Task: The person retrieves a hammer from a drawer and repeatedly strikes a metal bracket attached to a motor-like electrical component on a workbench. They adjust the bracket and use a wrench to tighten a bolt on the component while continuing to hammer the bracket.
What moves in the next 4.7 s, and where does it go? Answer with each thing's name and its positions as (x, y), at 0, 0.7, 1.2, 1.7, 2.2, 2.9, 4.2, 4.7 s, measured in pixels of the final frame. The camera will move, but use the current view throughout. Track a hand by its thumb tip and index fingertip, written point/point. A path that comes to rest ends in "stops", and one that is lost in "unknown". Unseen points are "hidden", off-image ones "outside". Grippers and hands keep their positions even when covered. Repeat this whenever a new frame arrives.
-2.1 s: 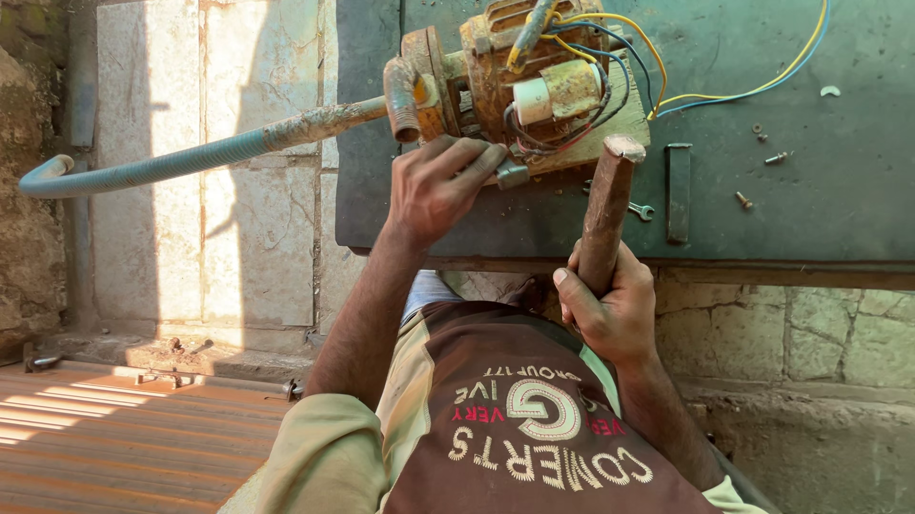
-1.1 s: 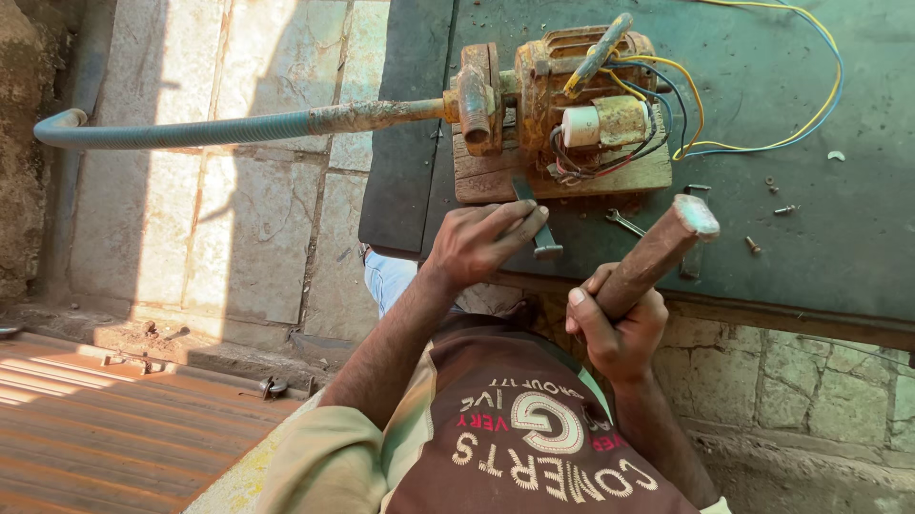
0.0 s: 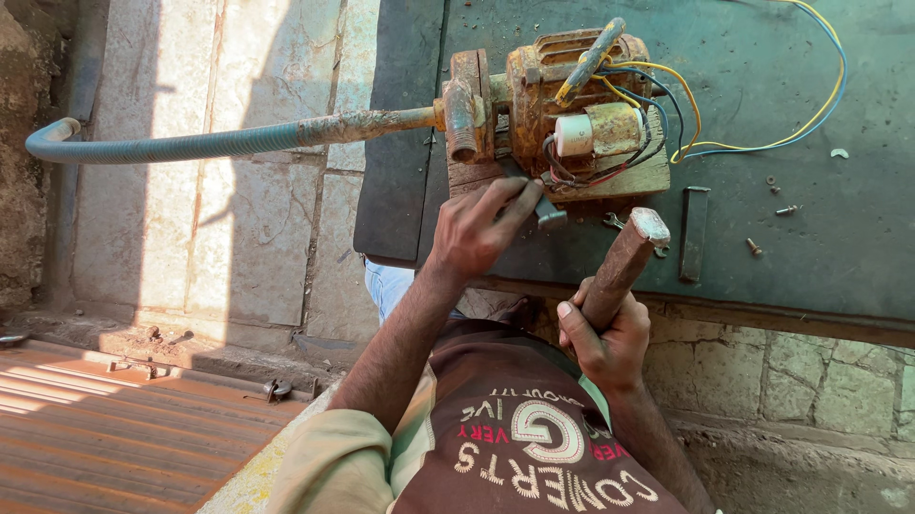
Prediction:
rusty metal bar hammer: (619, 271) (744, 348) (637, 243) (625, 249) (618, 250) (847, 482) (634, 274) (562, 246)
flat metal chisel: (535, 196) (542, 182) (521, 224) (527, 205) (530, 203) (537, 195) stops
left hand: (523, 200)/(541, 176) (518, 189)/(537, 167) (507, 234)/(526, 213) (512, 218)/(532, 190) (515, 212)/(532, 188) (517, 201)/(533, 175) (524, 206)/(537, 182) (520, 213)/(534, 188)
right hand: (568, 305)/(577, 301) (579, 260)/(594, 255) (584, 282)/(594, 279) (578, 289)/(588, 286) (572, 288)/(582, 287) (826, 419)/(823, 401) (582, 301)/(589, 302) (539, 284)/(549, 291)

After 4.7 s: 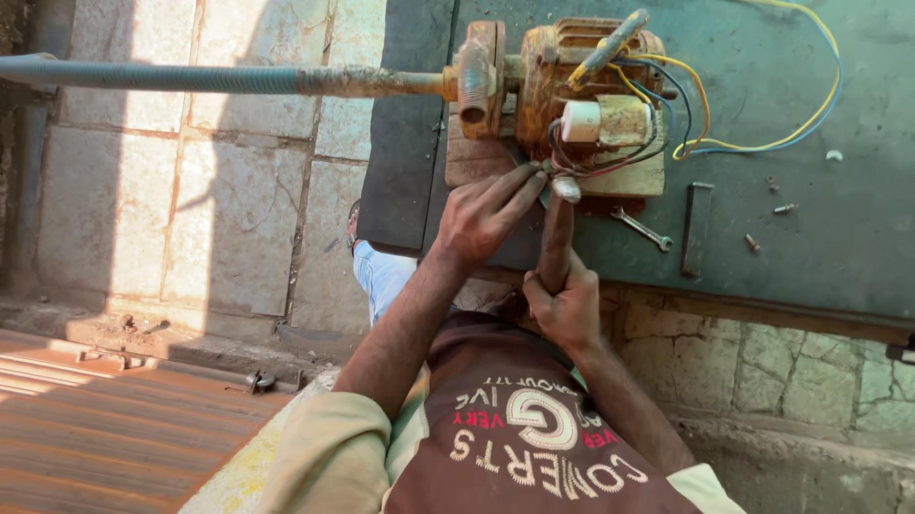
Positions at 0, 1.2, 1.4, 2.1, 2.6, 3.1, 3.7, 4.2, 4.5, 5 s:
rusty metal bar hammer: (556, 238) (605, 264) (600, 264) (786, 419) (636, 270) (749, 313) (837, 254) (860, 230) (860, 230) hidden
flat metal chisel: (540, 186) (526, 192) (541, 193) (549, 187) (523, 232) (534, 260) (535, 240) (539, 244) (524, 219) (524, 219)
small silver wrench: (642, 228) (642, 228) (642, 228) (642, 228) (642, 228) (642, 228) (642, 228) (642, 228) (633, 238) (504, 158)
left hand: (518, 202)/(534, 176) (511, 198)/(530, 180) (514, 188)/(534, 168) (518, 180)/(540, 164) (502, 245)/(524, 225) (526, 282)/(541, 263) (542, 254)/(540, 234) (539, 249)/(535, 233) (519, 232)/(518, 221) (466, 81)/(495, 58)
right hand: (532, 275)/(542, 282) (558, 297)/(566, 301) (555, 296)/(565, 300) (665, 310)/(669, 311) (580, 294)/(589, 295) (686, 326)/(695, 327) (800, 288)/(839, 282) (657, 255)/(666, 238) (646, 257)/(657, 253) (518, 191)/(524, 179)

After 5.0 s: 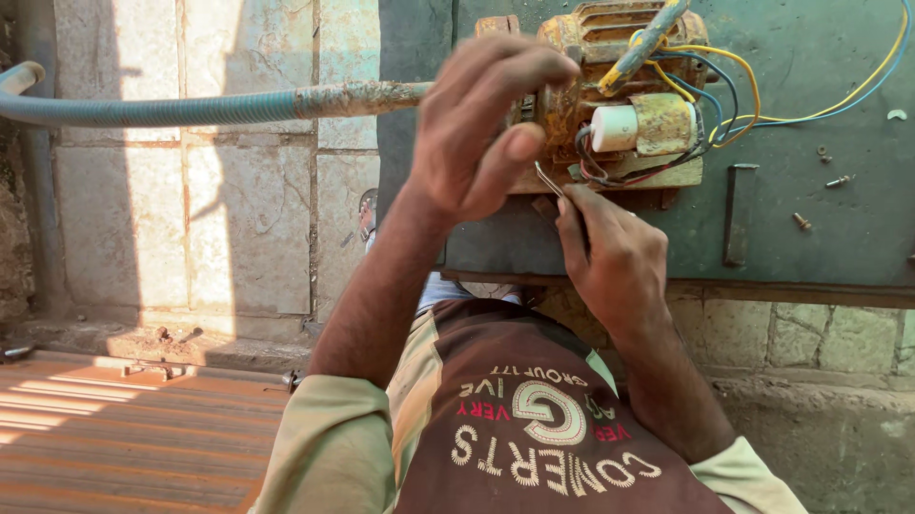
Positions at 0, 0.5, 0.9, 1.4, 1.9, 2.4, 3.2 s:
rusty pump motor with hose: (600, 83) (577, 75) (596, 75) (605, 58) (600, 77) (582, 73) (581, 65)
left hand: (514, 133)/(539, 79) (523, 116)/(522, 94) (561, 101)/(557, 78) (572, 84)/(573, 60) (555, 98)/(559, 76) (528, 98)/(525, 83) (518, 93)/(521, 88)
right hand: (564, 205)/(570, 189) (521, 165)/(530, 154) (529, 166)/(533, 159) (531, 162)/(533, 172) (516, 188)/(524, 176) (520, 174)/(523, 165) (506, 199)/(510, 212)

